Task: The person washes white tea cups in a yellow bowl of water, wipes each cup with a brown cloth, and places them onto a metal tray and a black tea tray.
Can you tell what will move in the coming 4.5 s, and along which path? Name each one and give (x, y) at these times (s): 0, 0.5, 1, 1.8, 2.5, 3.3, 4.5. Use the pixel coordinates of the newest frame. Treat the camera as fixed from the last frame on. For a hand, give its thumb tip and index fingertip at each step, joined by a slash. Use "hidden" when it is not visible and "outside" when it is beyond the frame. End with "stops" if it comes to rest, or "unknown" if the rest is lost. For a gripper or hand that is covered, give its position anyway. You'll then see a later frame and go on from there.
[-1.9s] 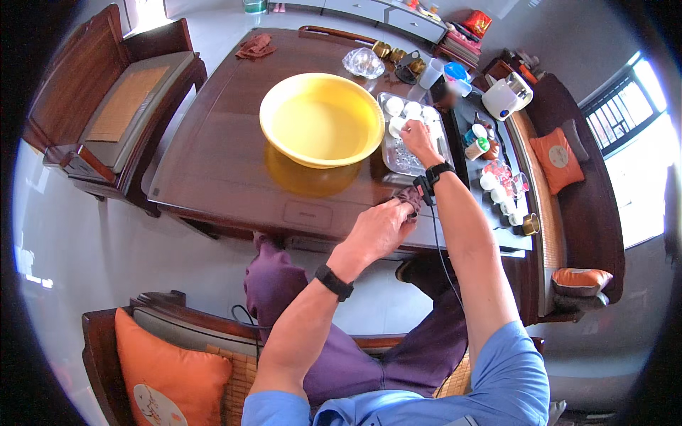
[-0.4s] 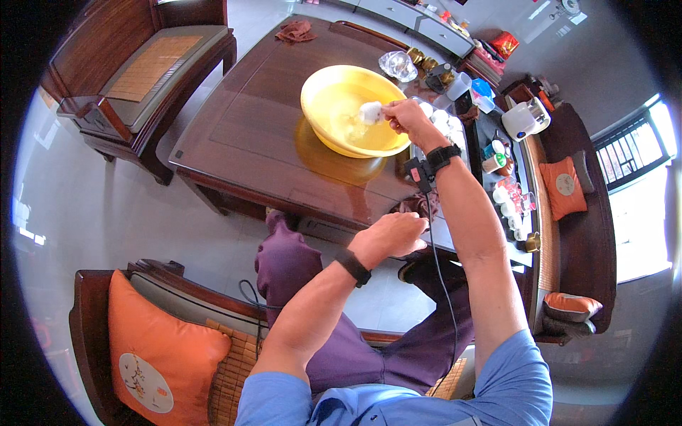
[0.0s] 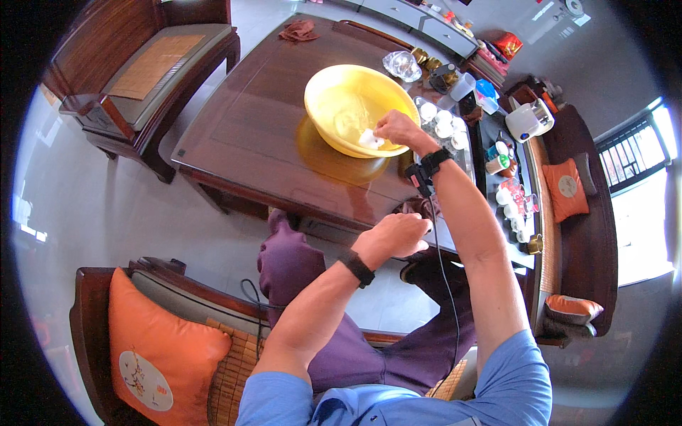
small white tea cup: (371, 138) (371, 138) (387, 134) (386, 135) (372, 114) (390, 114) (440, 161)
left hand: (424, 247)/(418, 231) (428, 247)/(421, 230) (430, 248)/(424, 230) (430, 248)/(423, 231) (428, 245)/(423, 231) (547, 381)/(580, 351) (405, 167)/(409, 171)
right hand: (377, 132)/(378, 136) (382, 133)/(380, 132) (390, 128)/(395, 127) (392, 130)/(395, 129) (385, 113)/(384, 119) (400, 118)/(403, 119) (447, 166)/(447, 167)

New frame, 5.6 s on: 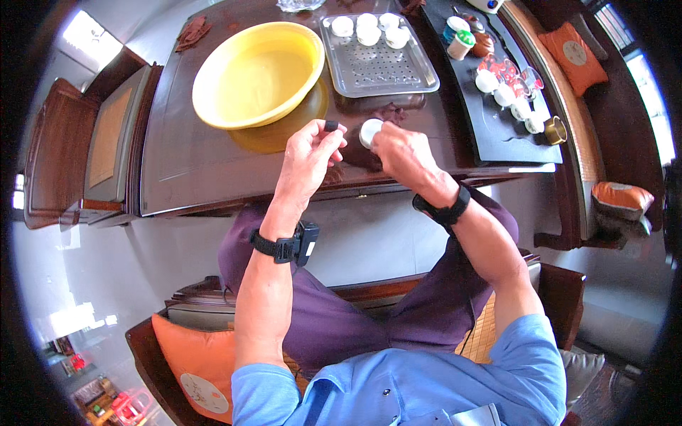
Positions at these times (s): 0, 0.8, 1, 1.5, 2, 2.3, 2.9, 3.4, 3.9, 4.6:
small white tea cup: (370, 133) (375, 132) (378, 119) (397, 54) (368, 121) (366, 135) (350, 124) (361, 127) (373, 131) (383, 129)
dark brown cloth: (368, 149) (368, 149) (368, 149) (368, 149) (368, 149) (368, 149) (374, 140) (377, 124) (375, 120) (386, 114)
left hand: (340, 132)/(344, 133) (344, 131)/(348, 130) (344, 133)/(348, 131) (367, 149)/(359, 141) (363, 142)/(367, 122) (359, 155)/(361, 144) (354, 143)/(340, 135) (362, 141)/(363, 137) (374, 147)/(364, 141) (384, 149)/(372, 144)
right hand: (382, 146)/(385, 144) (385, 133)/(388, 132) (387, 131)/(389, 129) (411, 58)/(408, 62) (386, 147)/(387, 142) (381, 150)/(384, 145) (389, 137)/(394, 128) (375, 129)/(372, 112) (392, 105)/(364, 114) (396, 106)/(379, 108)

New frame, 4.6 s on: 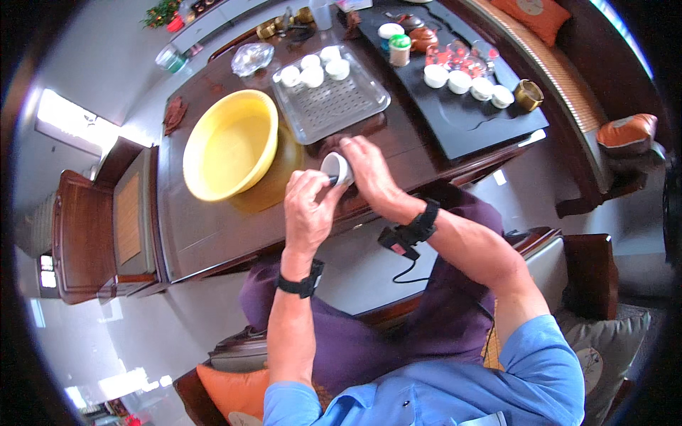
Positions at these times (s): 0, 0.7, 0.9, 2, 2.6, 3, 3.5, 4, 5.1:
small white tea cup: (336, 168) (320, 175) (320, 172) (308, 168) (308, 168) (309, 170) (303, 168) (313, 174) (313, 184)
dark brown cloth: (339, 151) (333, 167) (331, 169) (326, 168) (358, 157) (353, 174) (368, 175) (325, 185) (316, 197)
left hand: (343, 186)/(329, 185) (302, 166)/(317, 162) (303, 167)/(328, 167) (300, 167)/(308, 161) (285, 168)/(311, 166) (287, 167)/(315, 171) (282, 166)/(308, 169) (293, 164)/(317, 170) (297, 167)/(317, 175)
right hand: (345, 140)/(335, 146) (336, 171)/(331, 151) (336, 170)/(333, 149) (338, 160)/(342, 149) (363, 133)/(362, 145) (362, 145)/(369, 141) (402, 164)/(410, 158) (343, 186)/(333, 172) (335, 208)/(321, 191)

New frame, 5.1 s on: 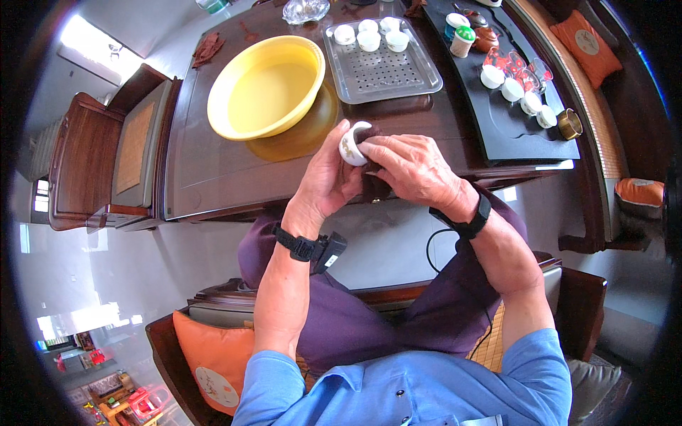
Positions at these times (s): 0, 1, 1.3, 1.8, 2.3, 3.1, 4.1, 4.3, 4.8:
small white tea cup: (355, 144) (367, 124) (359, 135) (361, 131) (359, 130) (369, 143) (340, 149) (349, 140) (358, 130)
dark brown cloth: (371, 154) (379, 153) (368, 170) (374, 158) (376, 161) (386, 121) (359, 164) (358, 168) (368, 156)
left hand: (342, 122)/(361, 135) (358, 125)/(370, 124) (351, 138)/(365, 143) (354, 131)/(368, 140) (369, 144)/(362, 121) (341, 123)/(368, 131) (329, 124)/(347, 144) (338, 125)/(356, 132) (346, 123)/(361, 125)
right hand: (372, 174)/(364, 152) (381, 137)/(376, 131) (372, 145)/(369, 143) (375, 136)/(371, 139) (373, 134)/(370, 138) (388, 124)/(380, 106) (363, 173)/(355, 159) (362, 159)/(358, 145) (369, 144)/(366, 133)

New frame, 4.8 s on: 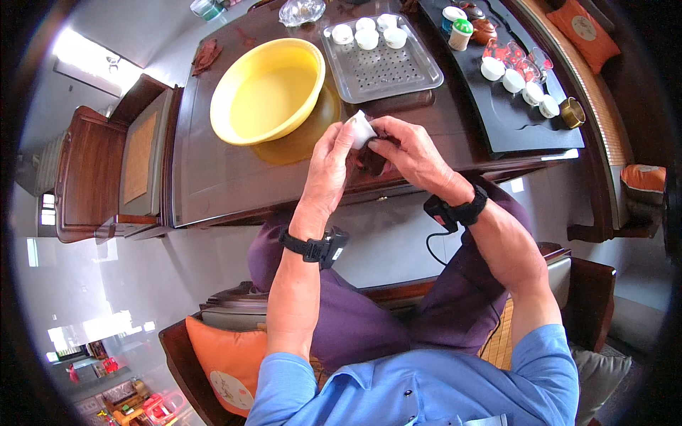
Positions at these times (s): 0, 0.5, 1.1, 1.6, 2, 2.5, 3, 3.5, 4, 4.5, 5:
small white tea cup: (360, 130) (365, 122) (371, 125) (359, 133) (367, 126) (378, 139) (382, 139) (386, 138) hidden hidden hidden
dark brown cloth: (372, 155) (378, 153) (386, 152) (373, 159) (386, 157) (401, 148) (358, 132) (375, 121) (361, 131) (363, 133) (379, 131)
left hand: (348, 123)/(363, 125) (364, 129)/(364, 119) (375, 148)/(364, 120) (342, 125)/(363, 132) (380, 146)/(363, 120) (379, 155)/(366, 129) (376, 137)/(366, 134) (391, 157)/(383, 147) (359, 132)/(367, 122) (380, 139)/(377, 130) (370, 136)/(374, 126)
right hand: (373, 144)/(368, 132) (377, 135)/(370, 133) (383, 128)/(375, 124) (374, 154)/(366, 135) (382, 128)/(373, 131) (388, 126)/(379, 132) (373, 130)/(361, 117) (384, 111)/(369, 122) (368, 149)/(353, 113) (371, 127)/(358, 115) (390, 112)/(391, 111)

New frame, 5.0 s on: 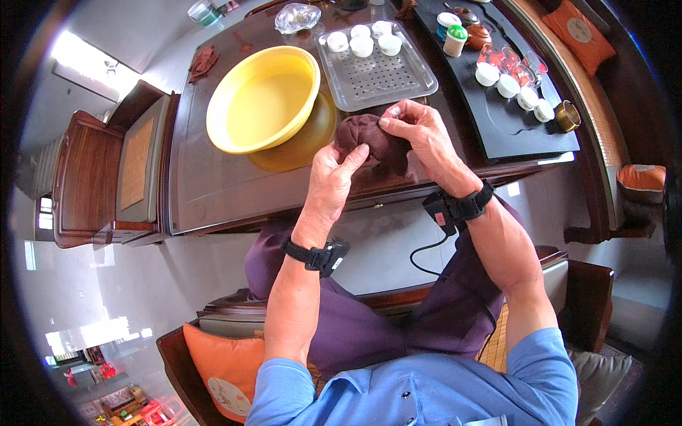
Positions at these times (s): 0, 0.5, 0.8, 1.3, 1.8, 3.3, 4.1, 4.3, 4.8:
small white tea cup: hidden (343, 138) (346, 149) (349, 142) (346, 130) hidden (372, 146) (378, 144) (372, 151)
dark brown cloth: (373, 140) (366, 131) (364, 147) (371, 149) (397, 129) (386, 145) (383, 151) (394, 158) (385, 117)
left hand: (364, 144)/(369, 134) (339, 136)/(351, 129) (340, 139)/(351, 132) (338, 138)/(350, 131) (336, 133)/(344, 123) (369, 143)/(368, 160) (377, 162)/(374, 154) (386, 158)/(376, 152) (358, 145)/(368, 143)
right hand: (384, 120)/(385, 119) (372, 145)/(367, 134) (365, 135)/(348, 110) (371, 131)/(357, 110) (397, 109)/(389, 97) (398, 96)/(390, 104) (381, 120)/(363, 126) (384, 114)/(364, 119) (395, 112)/(383, 103)

